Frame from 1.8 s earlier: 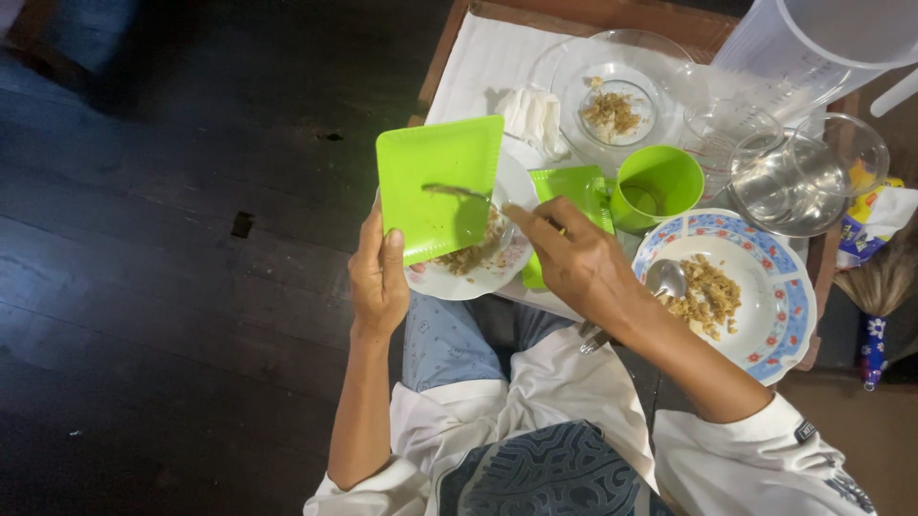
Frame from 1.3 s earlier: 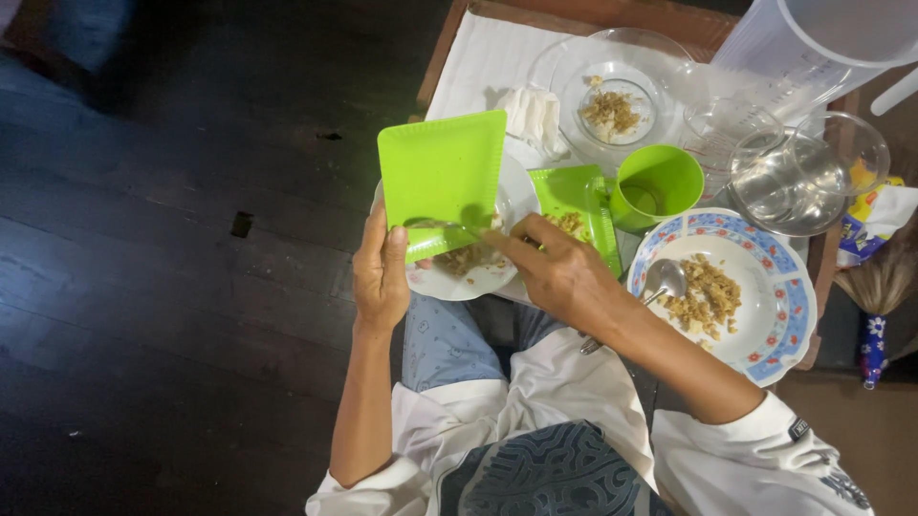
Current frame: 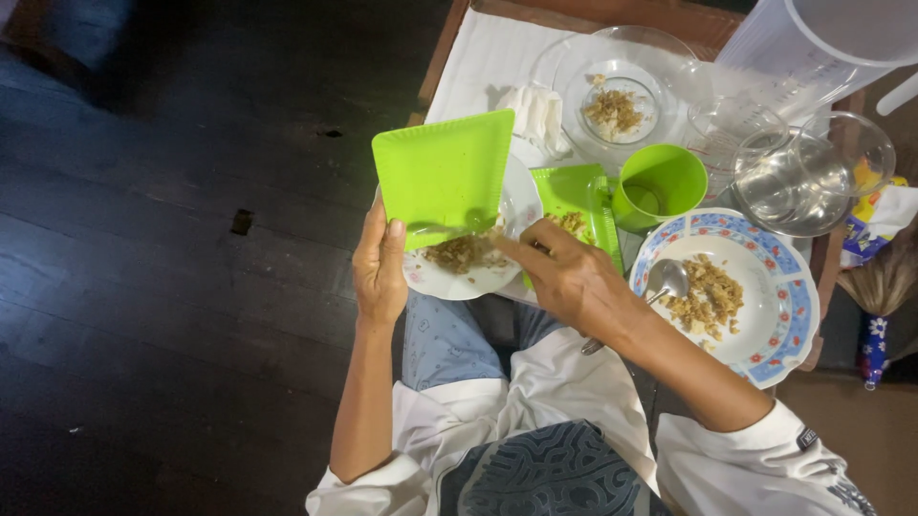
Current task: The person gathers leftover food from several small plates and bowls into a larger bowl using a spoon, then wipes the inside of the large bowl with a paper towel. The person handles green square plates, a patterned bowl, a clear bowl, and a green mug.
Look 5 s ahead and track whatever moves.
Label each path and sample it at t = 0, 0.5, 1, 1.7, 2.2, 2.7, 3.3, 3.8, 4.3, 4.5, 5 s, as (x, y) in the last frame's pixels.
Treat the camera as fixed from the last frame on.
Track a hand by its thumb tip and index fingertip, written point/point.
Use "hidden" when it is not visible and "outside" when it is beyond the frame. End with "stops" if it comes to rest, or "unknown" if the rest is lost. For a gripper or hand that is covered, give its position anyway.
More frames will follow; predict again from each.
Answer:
green square plate: (443, 178) (444, 174) (430, 165) (424, 163) (440, 179) (449, 180) (419, 168) (448, 64) (505, 49) (510, 59) (513, 56)
metal spoon: (483, 235) (487, 237) (498, 217) (489, 227) (489, 231) (498, 226) (530, 238) (559, 234) (577, 227) (578, 223) (587, 232)
left hand: (394, 226)/(389, 184) (391, 221)/(386, 183) (391, 218)/(382, 178) (388, 218)/(377, 176) (389, 224)/(382, 187) (394, 222)/(391, 188) (380, 206)/(376, 174) (402, 76)/(400, 61) (472, 52)/(461, 36) (454, 68)/(461, 56) (512, 111)/(507, 114)
right hand: (526, 256)/(495, 247) (526, 255)/(499, 245) (543, 242)/(515, 231) (533, 247)/(506, 239) (527, 252)/(503, 242) (534, 245)/(512, 240) (559, 251)/(537, 235) (593, 256)/(571, 236) (610, 251)/(588, 226) (611, 249)/(590, 222) (618, 255)/(595, 234)

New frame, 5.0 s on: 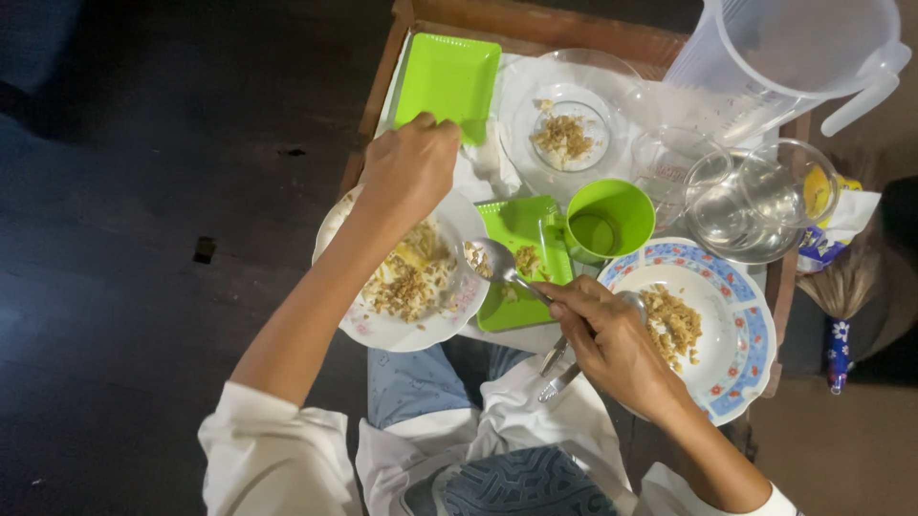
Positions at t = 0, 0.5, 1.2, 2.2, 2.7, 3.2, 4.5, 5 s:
green square plate: (521, 262) (521, 262) (521, 262) (511, 310) (509, 320) (479, 371) (394, 237) (395, 216)
metal spoon: (525, 284) (561, 297) (571, 320) (574, 319) (569, 320) (558, 317) (459, 246) (459, 231)
left hand: (449, 149)/(444, 151) (425, 364)/(438, 350) (489, 329)/(481, 309) (456, 345)/(457, 332) (460, 350)/(458, 332) (418, 373)/(420, 359) (336, 282)/(336, 259) (341, 266)/(338, 244)
right hand: (557, 308)/(534, 286) (593, 329)/(577, 301) (603, 347)/(584, 325) (603, 349)/(586, 324) (599, 349)/(581, 325) (592, 349)/(577, 325) (493, 273)/(472, 254) (497, 262)/(483, 253)

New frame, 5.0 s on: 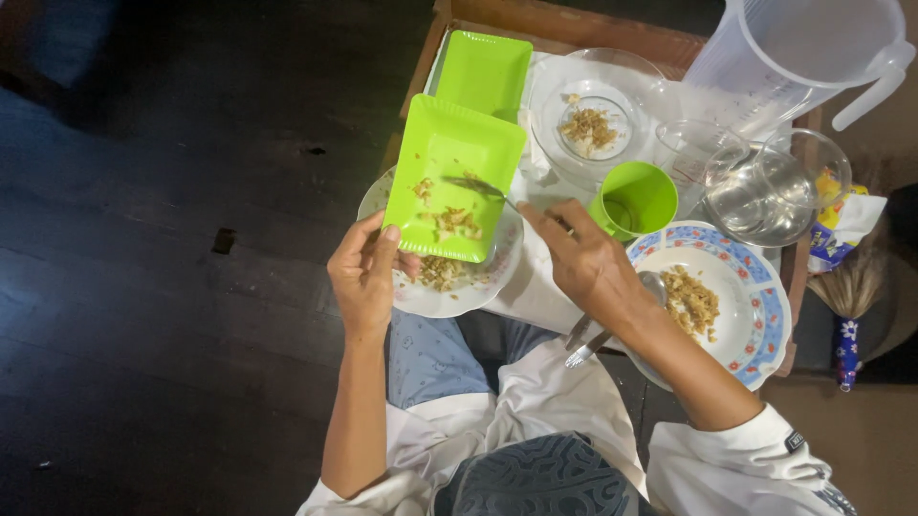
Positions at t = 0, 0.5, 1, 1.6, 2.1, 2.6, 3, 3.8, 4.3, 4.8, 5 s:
green square plate: (453, 179) (450, 162) (439, 161) (443, 167) (452, 179) (448, 182) (450, 185) (443, 186) (445, 186) (440, 190) (434, 194)
metal spoon: (506, 201) (491, 217) (499, 224) (501, 196) (482, 198) (478, 199) (474, 207) (502, 195) (493, 209) (476, 237) (487, 243)
left hand: (392, 231)/(390, 212) (389, 222)/(386, 204) (381, 224)/(376, 205) (384, 231)/(379, 214) (391, 237)/(388, 219) (386, 239)/(383, 220) (387, 239)/(384, 222) (381, 243)/(377, 226) (384, 244)/(381, 226) (379, 246)/(375, 227) (372, 248)/(366, 228)
right hand: (542, 229)/(528, 222) (536, 242)/(513, 234) (534, 249)/(515, 240) (531, 224)/(514, 217) (520, 223)/(493, 213) (517, 228)/(496, 218) (518, 230)/(491, 222) (538, 224)/(514, 212) (527, 235)/(509, 230) (522, 262)/(494, 250) (534, 263)/(504, 251)

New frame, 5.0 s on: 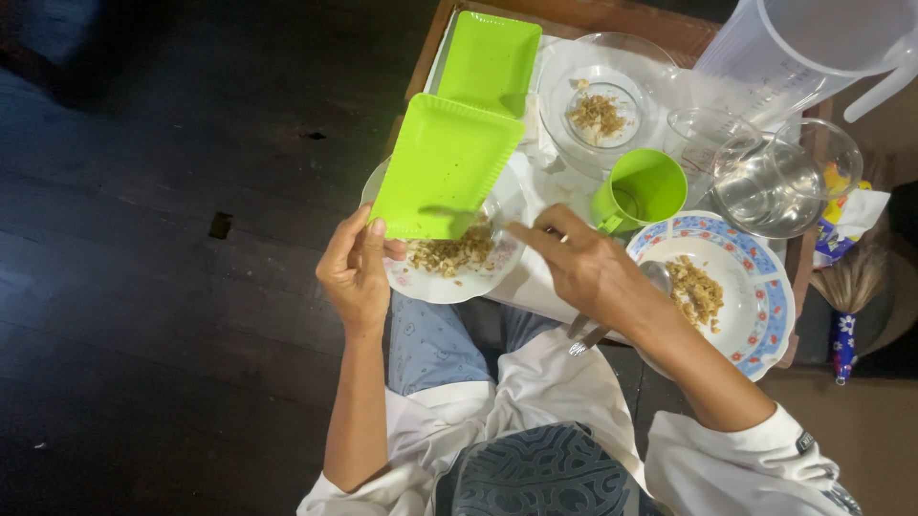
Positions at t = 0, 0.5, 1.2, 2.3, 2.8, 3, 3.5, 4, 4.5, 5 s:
green square plate: (443, 169) (444, 168) (423, 160) (419, 166) (435, 180) (400, 164) (456, 178) (452, 178) (437, 174) (377, 156)
metal spoon: (493, 224) (504, 210) (497, 237) (485, 241) (489, 243) (505, 230) stops
left hand: (376, 227)/(370, 207) (375, 227)/(369, 207) (355, 228)/(351, 207) (351, 233)/(346, 213) (356, 239)/(353, 219) (340, 246)/(332, 226) (404, 256)/(395, 242) (394, 253)/(386, 238) (381, 250)/(372, 235) (346, 252)/(331, 230)
right hand: (540, 245)/(510, 232) (550, 242)/(520, 224) (541, 258)/(510, 246) (534, 262)/(503, 251) (529, 264)/(503, 252) (536, 251)/(514, 237) (532, 249)/(510, 229) (533, 253)/(510, 239) (539, 256)/(516, 245) (555, 261)/(522, 243)

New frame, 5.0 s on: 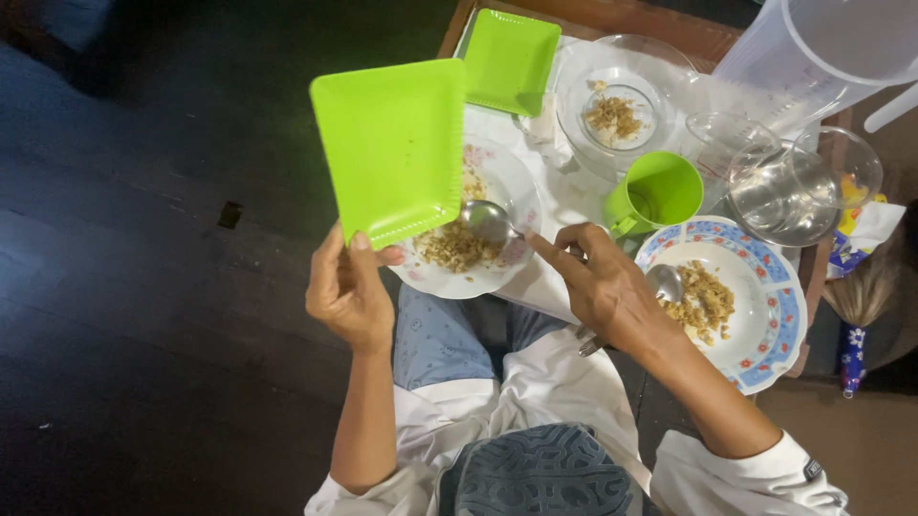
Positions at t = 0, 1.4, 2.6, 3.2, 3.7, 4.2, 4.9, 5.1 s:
green square plate: (393, 151) (442, 167) (439, 240) (502, 355) (524, 320) (555, 283) stops
metal spoon: (519, 235) (505, 227) (589, 229) (630, 255) (628, 264) (595, 276) (579, 270) (595, 260)
left hand: (358, 245)/(345, 222) (384, 243)/(378, 228) (368, 289)/(369, 270) (440, 349)/(446, 337) (463, 331)/(466, 317) (503, 316)/(494, 303) (484, 369)/(484, 364) (487, 293)/(491, 296)
right hand: (565, 262)/(533, 242) (557, 259)/(525, 243) (620, 257)/(601, 233) (662, 290)/(647, 268) (657, 295)/(640, 277) (625, 302)/(605, 278) (613, 298)/(589, 278) (623, 288)/(605, 274)

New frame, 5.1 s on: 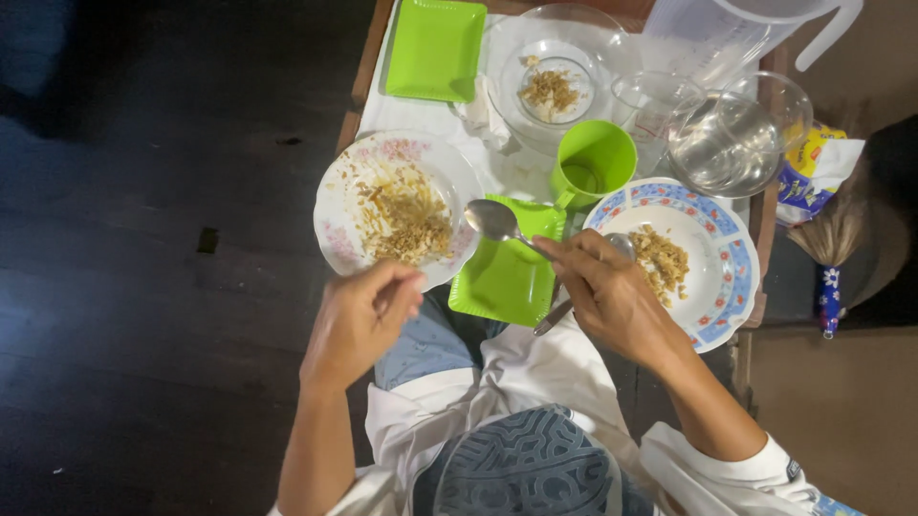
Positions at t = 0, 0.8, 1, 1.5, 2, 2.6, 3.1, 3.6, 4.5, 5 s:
metal spoon: (526, 239) (579, 237) (576, 239) (579, 244) (584, 242) (592, 245) (596, 251) (576, 252) (404, 175) (428, 147)
clear glass bowl: (559, 80) (559, 80) (559, 80) (559, 80) (559, 80) (556, 71) (518, 47) (440, 55) (349, 147) (345, 132)
left hand: (424, 286)/(429, 288) (498, 135)/(466, 104) (471, 115)/(468, 128) (463, 115)/(456, 123) (504, 48)/(471, 53) (494, 66)/(496, 52) (451, 50)/(454, 33) (372, 78)/(362, 63) (287, 197)/(271, 175) (285, 188)/(267, 167)
right hand: (557, 263)/(539, 252) (618, 273)/(596, 239) (610, 272)/(588, 235) (612, 278)/(593, 241) (620, 281)/(601, 242) (632, 281)/(607, 244) (631, 288)/(611, 253) (609, 288)/(588, 251) (453, 206)/(418, 183) (473, 179)/(442, 159)

